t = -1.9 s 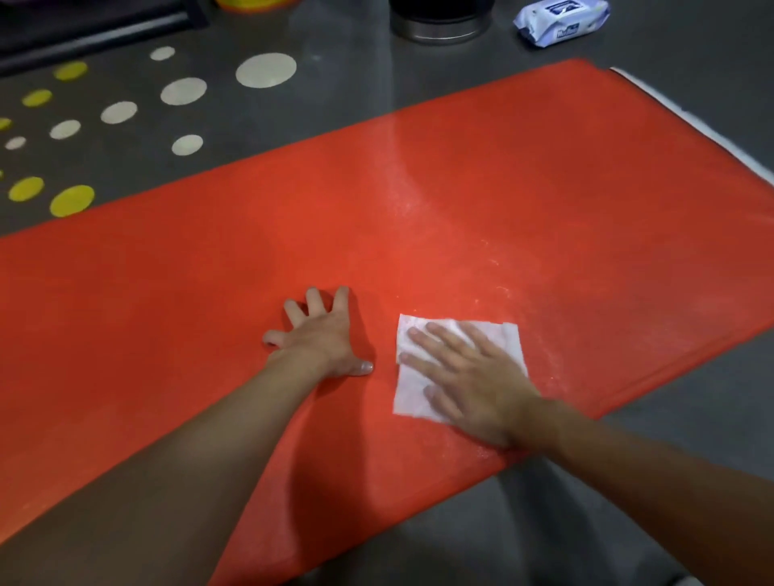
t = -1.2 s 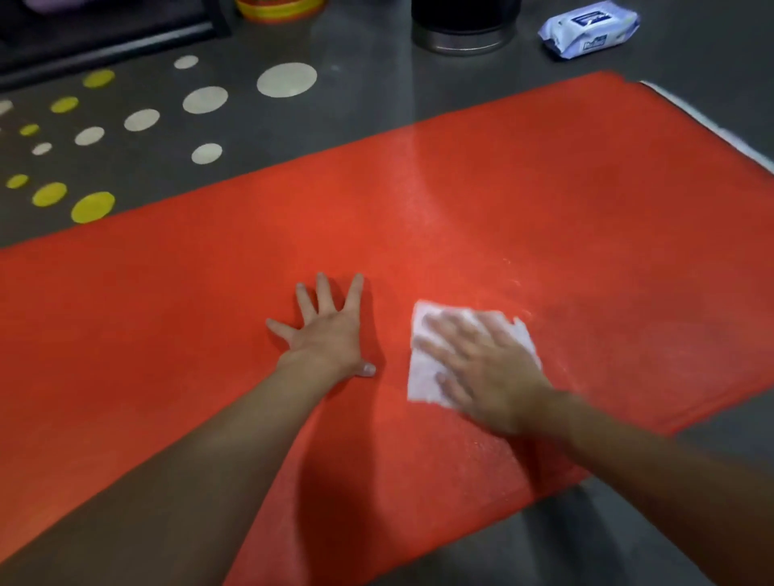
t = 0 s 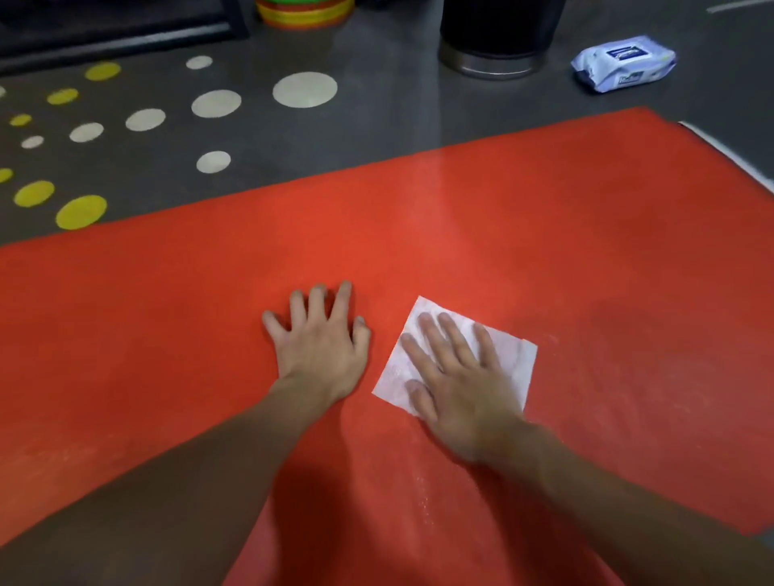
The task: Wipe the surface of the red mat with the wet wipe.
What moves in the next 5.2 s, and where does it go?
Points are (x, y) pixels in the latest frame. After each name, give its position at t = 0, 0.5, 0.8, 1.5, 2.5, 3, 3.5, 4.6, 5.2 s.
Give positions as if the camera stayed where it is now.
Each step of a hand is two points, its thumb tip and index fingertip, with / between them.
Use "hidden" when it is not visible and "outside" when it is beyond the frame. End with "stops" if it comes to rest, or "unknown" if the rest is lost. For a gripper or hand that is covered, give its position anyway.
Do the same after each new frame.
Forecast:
white wet wipe: (456, 366) (459, 309) (454, 285) (442, 244) (424, 192) (370, 196) (376, 187) (357, 239) (370, 254)
left hand: (359, 317)/(344, 282) (352, 304)/(341, 273) (331, 272)/(318, 237) (332, 272)/(318, 237) (331, 269)/(317, 235) (331, 269)/(317, 234) (331, 274)/(314, 241) (320, 273)/(287, 233) (346, 332)/(300, 255)
right hand: (414, 380)/(411, 337) (425, 316)/(417, 280) (422, 293)/(414, 261) (412, 249)/(412, 221) (398, 192)/(402, 167) (341, 205)/(330, 181) (346, 190)/(349, 167) (322, 249)/(309, 219) (331, 265)/(326, 234)

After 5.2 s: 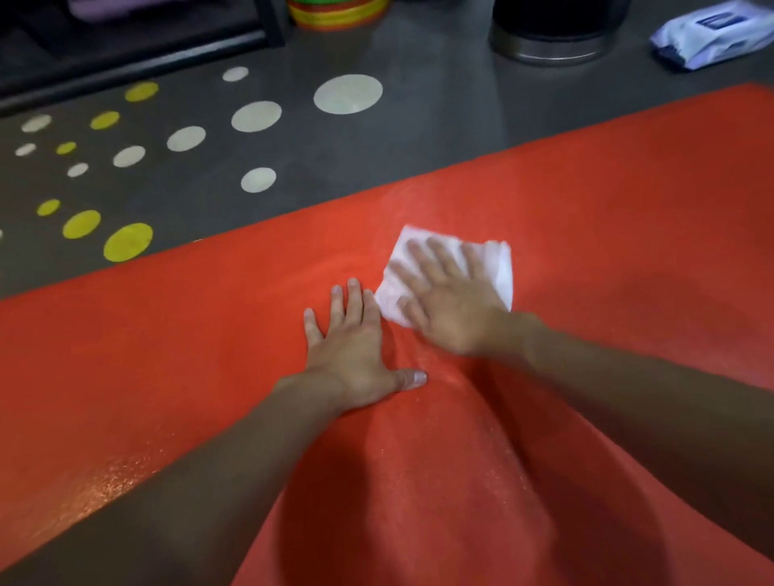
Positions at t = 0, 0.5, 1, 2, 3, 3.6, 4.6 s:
white wet wipe: (445, 279) (479, 279) (475, 348) (522, 423) (594, 531) outside outside
left hand: (425, 374)/(364, 283) (436, 409)/(375, 300) (438, 430)/(382, 311) (445, 519)/(416, 365) (477, 563)/(451, 430) outside/(436, 475) outside/(345, 426)
right hand: (402, 295)/(391, 258) (445, 289)/(432, 254) (427, 371)/(414, 320) (473, 455)/(462, 393) (539, 562)/(531, 467) outside/(597, 531) outside/(469, 553)

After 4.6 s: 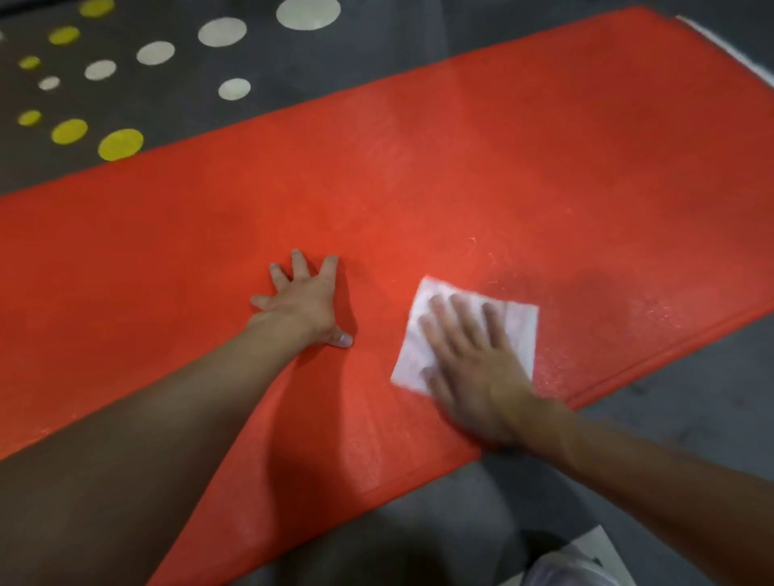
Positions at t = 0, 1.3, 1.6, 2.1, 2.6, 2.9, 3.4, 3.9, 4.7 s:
white wet wipe: (468, 341) (430, 258) (427, 243) (394, 259) (402, 213) (402, 194) (362, 213) (362, 172) (345, 141)
left hand: (348, 346)/(334, 254) (326, 308)/(304, 222) (321, 289)/(305, 227) (315, 285)/(289, 203) (296, 214)/(278, 199) (293, 203)/(273, 175) stops
right hand: (428, 366)/(424, 319) (397, 276)/(393, 239) (395, 253)/(389, 223) (367, 283)/(352, 255) (369, 224)/(365, 196) (369, 201)/(364, 175) (333, 236)/(323, 211) (330, 185)/(335, 156) (317, 153)/(313, 132)

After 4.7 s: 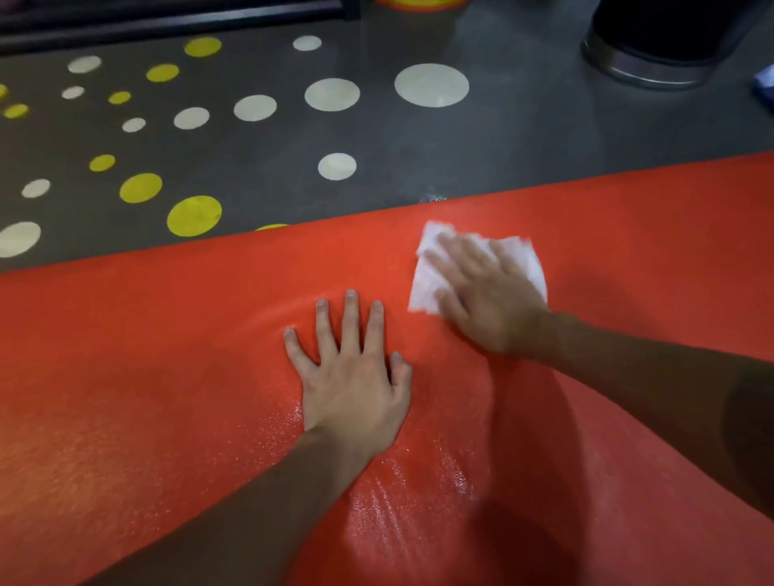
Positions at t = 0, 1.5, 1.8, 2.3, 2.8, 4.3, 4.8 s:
white wet wipe: (478, 273) (412, 312) (440, 325) (435, 381) (480, 389) outside outside
left hand: (395, 350)/(373, 302) (327, 364)/(333, 311) (328, 364)/(335, 309) (326, 363)/(333, 308) (327, 364)/(334, 309) (409, 498)/(402, 413) outside/(388, 444)
right hand: (442, 287)/(433, 247) (360, 321)/(362, 274) (391, 327)/(401, 281) (392, 399)/(388, 348) (429, 394)/(441, 337) outside/(431, 554) outside/(573, 563)

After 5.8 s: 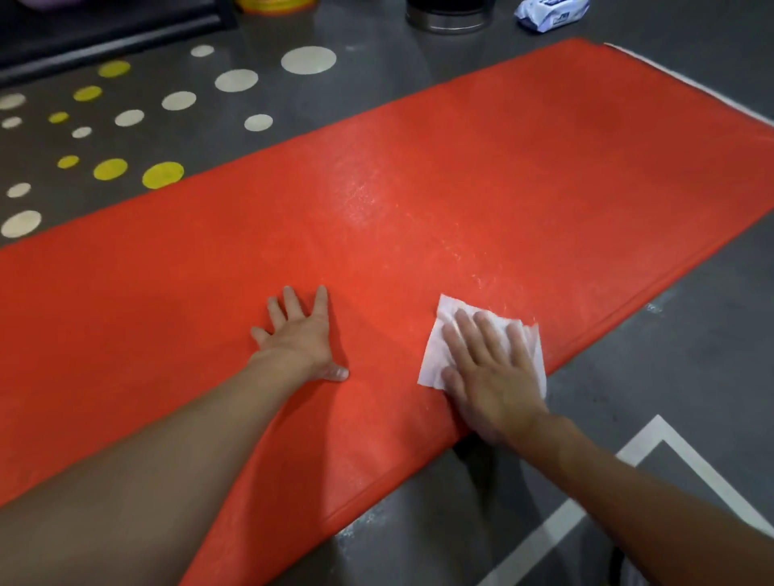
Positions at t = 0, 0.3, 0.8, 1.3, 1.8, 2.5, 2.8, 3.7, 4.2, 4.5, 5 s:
white wet wipe: (484, 352) (467, 342) (417, 360) (421, 300) (385, 313) (382, 251) (366, 252) (326, 230) (331, 183) (324, 168) (277, 168)
left hand: (344, 377)/(320, 283) (343, 374)/(316, 291) (322, 359)/(297, 275) (318, 344)/(301, 278) (311, 340)/(282, 258) (281, 243)/(265, 219) (281, 244)/(265, 220) (264, 233)/(246, 208) stops
right hand: (448, 369)/(453, 331) (437, 357)/(439, 320) (387, 387)/(377, 344) (391, 314)/(396, 274) (361, 336)/(347, 302) (356, 266)/(354, 240) (342, 269)/(335, 243) (302, 252)/(291, 233) (303, 194)/(305, 169) (300, 175)/(306, 154) (252, 176)/(241, 158)

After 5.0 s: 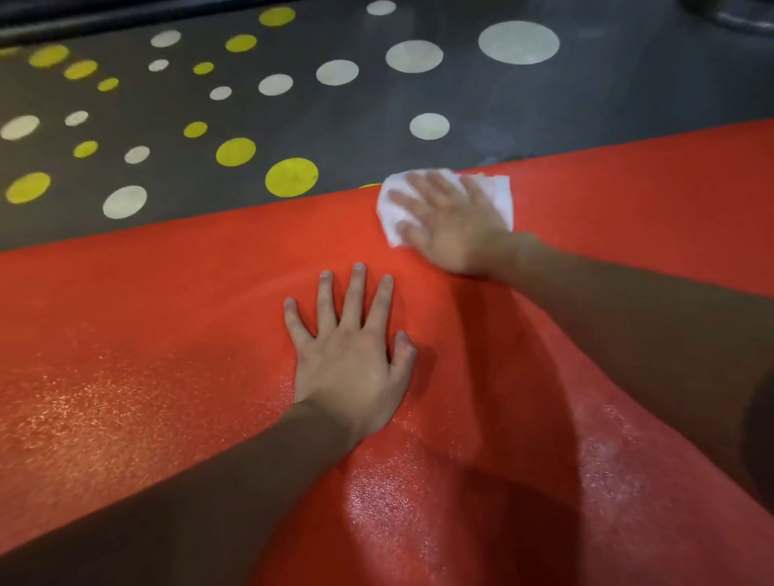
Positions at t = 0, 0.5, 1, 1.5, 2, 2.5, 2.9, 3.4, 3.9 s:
white wet wipe: (444, 210) (439, 224) (464, 273) (472, 344) (483, 372) (476, 443) (539, 463) outside outside
left hand: (405, 330)/(386, 272) (396, 332)/(359, 269) (379, 334)/(347, 270) (380, 326)/(357, 270) (398, 543)/(387, 368) (389, 514)/(384, 360) outside/(398, 451) outside/(399, 528) outside
right hand: (406, 217)/(397, 183) (394, 239)/(393, 199) (424, 287)/(422, 245) (412, 375)/(416, 308) (432, 396)/(426, 329) (432, 486)/(417, 412) (489, 490)/(475, 394) outside/(416, 539) outside/(522, 566)

